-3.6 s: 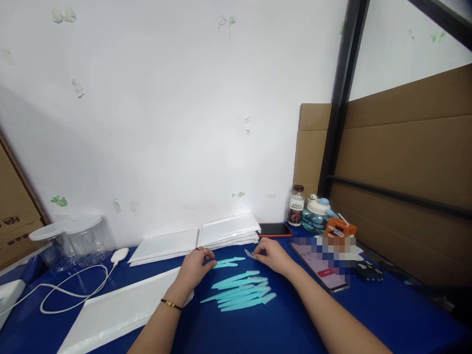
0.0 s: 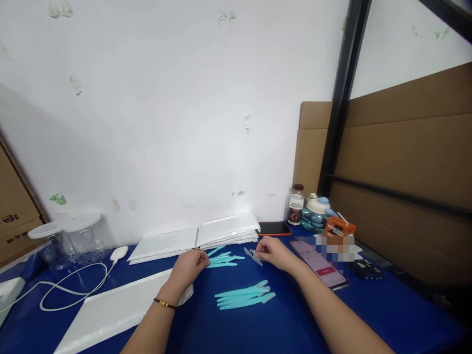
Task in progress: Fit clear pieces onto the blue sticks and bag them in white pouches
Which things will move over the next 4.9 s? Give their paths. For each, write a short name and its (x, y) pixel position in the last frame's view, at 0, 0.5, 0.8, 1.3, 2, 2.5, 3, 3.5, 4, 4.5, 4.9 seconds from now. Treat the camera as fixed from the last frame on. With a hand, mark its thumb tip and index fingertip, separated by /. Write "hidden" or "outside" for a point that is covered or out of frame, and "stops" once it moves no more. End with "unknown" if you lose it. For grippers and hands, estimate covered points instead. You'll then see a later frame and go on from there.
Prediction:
turquoise plastic stick: (247, 302) (247, 302) (247, 302) (247, 302) (247, 302) (247, 302) (247, 302) (246, 290) (215, 249) (229, 256) (233, 260)
turquoise plastic stick: (239, 292) (242, 286) (230, 265) hidden hidden hidden hidden hidden hidden hidden hidden
turquoise plastic stick: hidden hidden (240, 288) (240, 287) (215, 254) hidden hidden hidden hidden hidden hidden
turquoise plastic stick: hidden hidden (242, 296) (242, 296) (242, 296) (242, 284) (216, 256) hidden hidden hidden hidden
clear plastic cap: (268, 297) (268, 297) (268, 297) (268, 297) (268, 297) (268, 297) (268, 297) (259, 289) (265, 235) (248, 252) (250, 258)
clear plastic cap: (262, 284) (256, 282) (255, 261) hidden hidden hidden hidden hidden hidden hidden hidden
clear plastic cap: hidden hidden (257, 278) (257, 279) (259, 252) hidden hidden hidden hidden hidden hidden
clear plastic cap: hidden hidden (261, 290) (261, 290) (261, 290) (255, 282) (257, 253) hidden hidden hidden hidden
left hand: (208, 262)/(207, 264) (236, 289)/(233, 288) (219, 269)/(217, 271) (230, 279)/(228, 274) (207, 256)/(209, 254) (235, 291)/(234, 289) (209, 260)/(211, 258) (239, 296)/(239, 296) (209, 252)/(209, 256) (219, 259)/(219, 265) (222, 263)/(222, 268)
right hand: (257, 255)/(259, 255) (257, 290)/(259, 284) (257, 262)/(258, 263) (259, 282)/(255, 277) (260, 254)/(259, 256) (256, 287)/(254, 285) (261, 255)/(262, 257) (261, 296)/(257, 293) (268, 235)/(267, 237) (250, 253)/(250, 253) (248, 258)/(248, 258)

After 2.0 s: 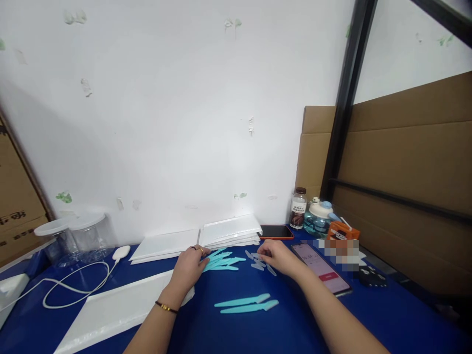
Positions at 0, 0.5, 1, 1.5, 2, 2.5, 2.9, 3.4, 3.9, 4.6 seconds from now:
turquoise plastic stick: (249, 308) (249, 308) (249, 308) (247, 294) (216, 252) (229, 259) (234, 263) (234, 296) stops
turquoise plastic stick: (243, 301) (243, 288) (217, 258) hidden hidden hidden hidden hidden hidden hidden
clear plastic cap: (271, 304) (271, 304) (271, 304) (260, 293) (266, 238) (249, 256) (251, 261) (252, 301) stops
clear plastic cap: (263, 297) (256, 286) (258, 256) hidden hidden hidden hidden hidden hidden hidden
clear plastic cap: hidden hidden hidden hidden hidden hidden hidden (261, 259) (249, 273) (248, 277)
left hand: (208, 258)/(210, 256) (235, 294)/(234, 292) (210, 262)/(212, 260) (239, 300)/(239, 299) (210, 254)/(210, 259) (220, 262)/(220, 267) (223, 266)/(223, 271) (221, 279)/(222, 276) (221, 276)/(220, 277) (226, 281)/(225, 282)
right hand: (262, 257)/(260, 259) (256, 291)/(255, 289) (262, 259)/(263, 261) (261, 300)/(257, 297) (269, 239)/(268, 240) (252, 256)/(251, 256) (249, 261)/(249, 262) (263, 264)/(262, 267) (257, 272)/(256, 276) (257, 276)/(255, 281)

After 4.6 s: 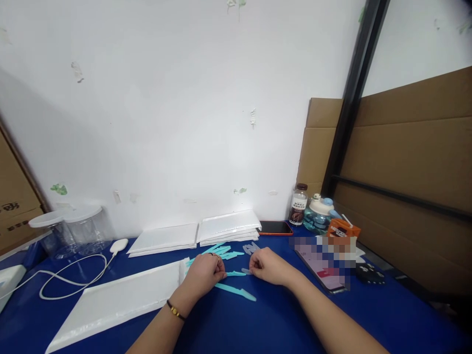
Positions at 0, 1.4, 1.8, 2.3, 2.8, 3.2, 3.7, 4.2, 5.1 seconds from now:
left hand: (224, 275)/(223, 276) (218, 262)/(219, 261) (222, 263)/(223, 269) (221, 262)/(222, 268) (228, 270)/(230, 276) (217, 258)/(223, 254) (219, 261)/(220, 262) (217, 257)/(220, 257) (228, 278)/(229, 278)
right hand: (256, 270)/(253, 276) (271, 269)/(270, 268) (260, 267)/(259, 268) (253, 262)/(252, 263) (248, 270)/(247, 272) (263, 251)/(260, 253) (257, 255)/(253, 254) (249, 251)/(253, 250) (263, 247)/(264, 249)

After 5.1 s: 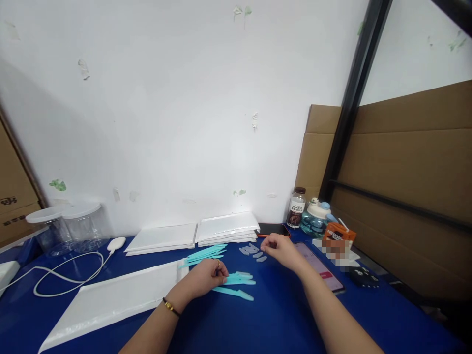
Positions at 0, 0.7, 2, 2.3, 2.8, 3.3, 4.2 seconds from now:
left hand: (227, 278)/(227, 279) (210, 260)/(208, 260) (215, 264)/(215, 261) (211, 261)/(212, 256) (218, 263)/(220, 268) (221, 266)/(223, 270) (215, 261)/(216, 258)
right hand: (262, 249)/(262, 251) (262, 262)/(261, 261) (260, 250)/(257, 252) (257, 261)/(254, 260) (253, 263)/(249, 263) (247, 267)/(245, 268) (249, 256)/(244, 255)

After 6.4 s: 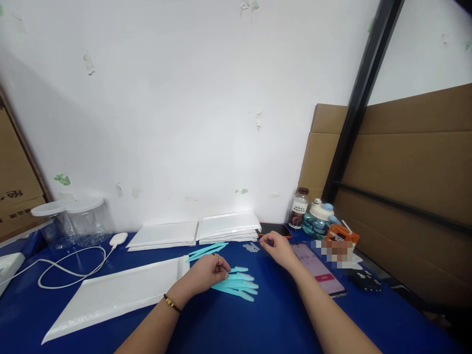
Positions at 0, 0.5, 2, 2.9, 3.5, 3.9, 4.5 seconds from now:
left hand: (226, 273)/(228, 273) (208, 253)/(208, 256) (213, 255)/(214, 253) (212, 257)/(214, 262) (215, 257)/(215, 254) (207, 255)/(208, 256) (213, 258)/(214, 259)
right hand: (261, 242)/(260, 244) (254, 256)/(254, 255) (252, 254)/(246, 252) (248, 254)/(241, 256) (254, 248)/(249, 248) (254, 252)/(252, 253) (252, 260)/(248, 256)

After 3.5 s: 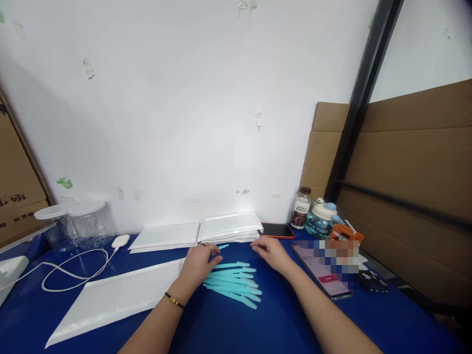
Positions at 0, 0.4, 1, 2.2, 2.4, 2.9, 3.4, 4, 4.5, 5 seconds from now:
turquoise plastic stick: (234, 296) (234, 296) (234, 296) (234, 296) (234, 296) (234, 296) (240, 303) hidden hidden hidden
left hand: (218, 258)/(217, 255) (209, 257)/(210, 257) (215, 259)/(216, 261) (216, 260)/(218, 261) (217, 260)/(218, 262) (217, 261)/(218, 262) (232, 297)/(231, 253) (239, 286)/(240, 270) (238, 286)/(236, 268) (228, 268)/(224, 271)
right hand: (256, 248)/(251, 249) (257, 253)/(255, 254) (254, 261)/(251, 257) (249, 260)/(247, 259) (247, 261)/(246, 259) (248, 261)/(246, 259) (250, 255)/(249, 250) (246, 255)/(242, 258) (238, 255)/(240, 261) (241, 275)/(247, 271)

